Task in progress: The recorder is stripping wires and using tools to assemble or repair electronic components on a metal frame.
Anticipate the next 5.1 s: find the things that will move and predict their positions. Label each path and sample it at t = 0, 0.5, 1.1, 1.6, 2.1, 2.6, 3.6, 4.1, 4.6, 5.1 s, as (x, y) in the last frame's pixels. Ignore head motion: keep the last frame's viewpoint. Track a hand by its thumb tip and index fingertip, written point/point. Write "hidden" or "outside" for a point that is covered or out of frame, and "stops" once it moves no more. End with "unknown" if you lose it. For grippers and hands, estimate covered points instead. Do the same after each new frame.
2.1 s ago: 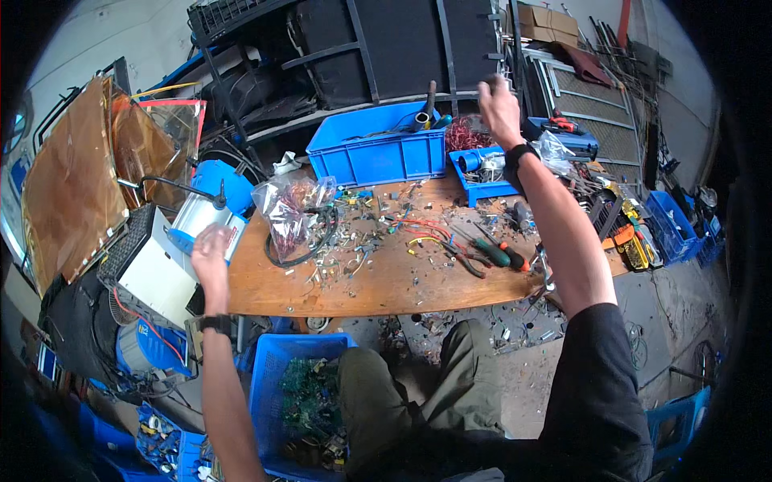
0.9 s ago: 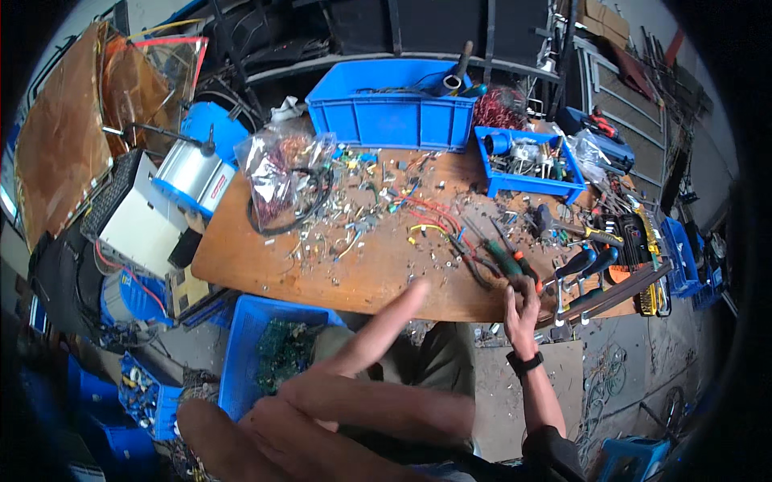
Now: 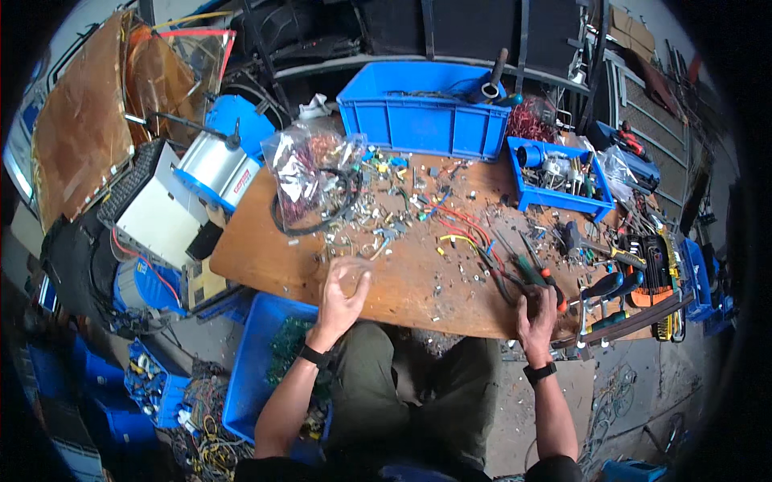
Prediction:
left hand: (368, 273)/(362, 265) (345, 269)/(339, 261) (341, 269)/(333, 260) (336, 271)/(330, 261) (337, 270)/(331, 261) (340, 270)/(332, 257) (340, 270)/(332, 256) (339, 270)/(331, 257) (340, 271)/(333, 259) (346, 269)/(337, 256)

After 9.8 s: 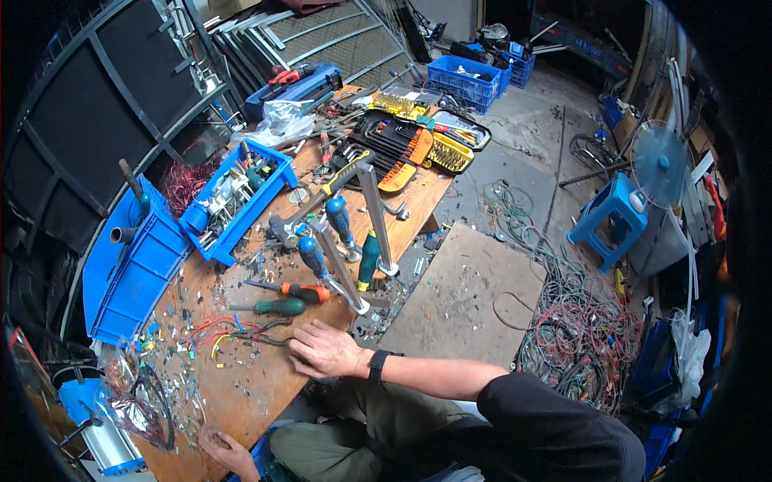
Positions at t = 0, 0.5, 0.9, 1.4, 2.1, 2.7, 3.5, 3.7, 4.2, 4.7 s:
hammer with yellow and black handle: (316, 200) (316, 200) (316, 200) (316, 200) (316, 200) (324, 196) (308, 218) (315, 208) (383, 95) (131, 94)
left hand: (218, 435)/(210, 430) (219, 435)/(214, 433) (219, 435)/(214, 432) (220, 433)/(211, 428) (224, 432)/(218, 428) (226, 433)/(221, 430) (227, 431)/(222, 427) (229, 430)/(224, 427) stops
right hand: (294, 361)/(298, 349) (296, 362)/(299, 349) (295, 360)/(298, 347) (396, 338)/(394, 328) (374, 171)/(366, 148) (378, 167)/(363, 154) (366, 190)/(358, 178) (374, 195)/(379, 186) (459, 110)/(478, 119) (251, 31)/(290, 36)

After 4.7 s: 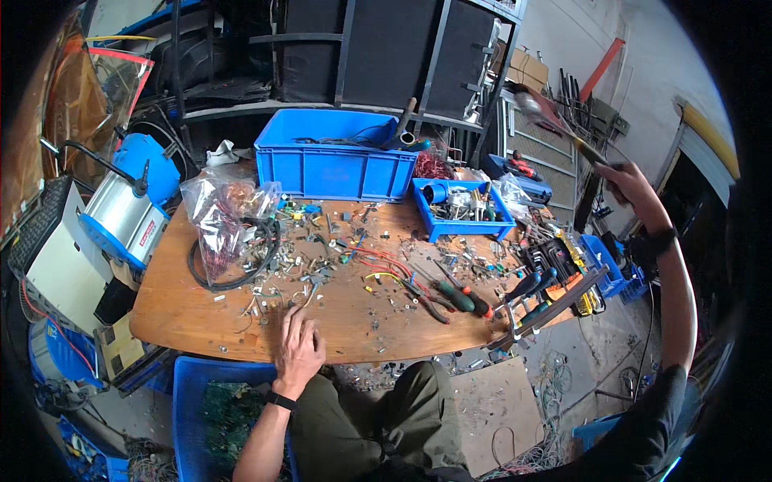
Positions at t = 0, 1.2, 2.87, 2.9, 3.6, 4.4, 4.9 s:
hammer with yellow and black handle: (567, 135) (448, 129) hidden hidden hidden hidden hidden
dark green screwdriver: (449, 293) (449, 293) (535, 382) (530, 384) (507, 369) (512, 366) (519, 363)
green and yellow screwdriver: (532, 316) (532, 316) (532, 316) (532, 316) (532, 316) (532, 316) (543, 286)
square metal motor stator: (525, 335) (525, 335) (525, 335) (525, 335) (525, 335) (528, 328) (534, 321)
left hand: (314, 332)/(313, 325) (316, 336)/(315, 326) (296, 327)/(292, 315) (296, 328)/(291, 315) (444, 321)/(450, 311) (541, 303)/(544, 286) (546, 299)/(542, 277)
right hand: (597, 166)/(604, 185) (443, 131)/(451, 134) (541, 348)/(533, 356) (533, 348)/(524, 357) (518, 335)/(511, 340) (522, 328)/(517, 332) (526, 327)/(520, 330)

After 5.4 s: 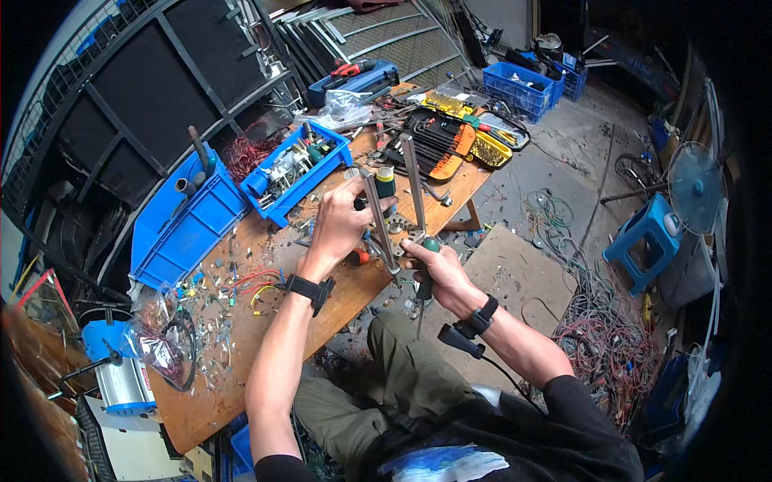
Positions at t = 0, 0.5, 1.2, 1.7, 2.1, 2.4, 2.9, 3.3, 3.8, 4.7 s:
dark green screwdriver: (426, 280) (422, 278) (419, 276) (420, 274) (422, 284) (418, 286) (425, 278) (425, 261) (432, 267) (434, 240)
green and yellow screwdriver: (386, 189) (387, 192) (384, 201) (383, 209) (367, 218) (378, 207) (372, 212) (355, 213) (346, 229) (333, 266)
square metal motor stator: (401, 234) (402, 241) (400, 234) (402, 236) (402, 239) (400, 239) (402, 240) (399, 228) (403, 222) (401, 207)
left hand: (394, 207)/(381, 179) (397, 214)/(377, 180) (393, 218)/(377, 193) (390, 215)/(378, 210) (389, 215)/(381, 204) (390, 213)/(379, 200) (388, 225)/(379, 204) (363, 223)/(356, 200) (350, 231)/(336, 201) (332, 280)/(320, 259)
right hand: (405, 242)/(406, 251) (398, 243)/(406, 253) (399, 243)/(403, 253) (398, 242)/(401, 249) (404, 247)/(406, 256) (403, 248)/(403, 257) (403, 250)/(405, 253) (400, 237)/(406, 244) (405, 234)/(412, 245) (414, 231)/(425, 222)

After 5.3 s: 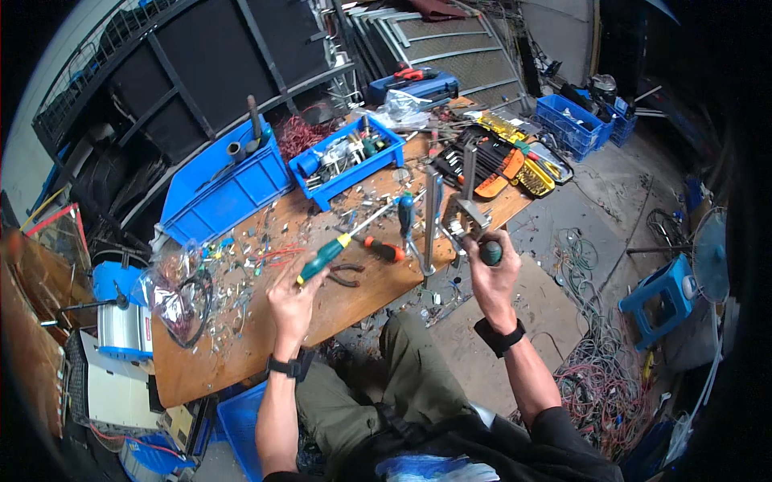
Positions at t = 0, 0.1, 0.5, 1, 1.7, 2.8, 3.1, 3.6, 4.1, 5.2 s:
dark green screwdriver: (490, 255) (499, 266) (505, 327) (488, 315) (481, 299) (450, 295) (447, 295) (440, 288) stops
green and yellow screwdriver: (332, 251) (331, 246) (347, 234) (334, 231) stops
square metal motor stator: (464, 222) (470, 233) (487, 281) (462, 273) (445, 265) (438, 250) stops
bar clamp with blue handle: (429, 222) (429, 222) (429, 222) (430, 222) (426, 225) (427, 223) (426, 220) (421, 226) (410, 229) (419, 229)
bar clamp with blue handle: (468, 174) (468, 174) (468, 174) (468, 174) (468, 174) (466, 199) stops
left hand: (326, 272)/(318, 254) (325, 264)/(317, 248) (340, 246)/(335, 230) (455, 181)/(457, 177) (438, 181)/(460, 165) (455, 175)/(466, 135) (449, 177)/(473, 140) (435, 178)/(434, 166) (440, 200)/(431, 189) (421, 203)/(413, 207)
right hand: (471, 242)/(482, 242) (476, 250)/(486, 251) (503, 286)/(504, 296) (482, 271)/(476, 273) (460, 268)/(458, 268) (454, 253)/(453, 259) (447, 252)/(446, 259) (446, 248)/(442, 256) (444, 248)/(440, 262) (447, 247)/(439, 252)

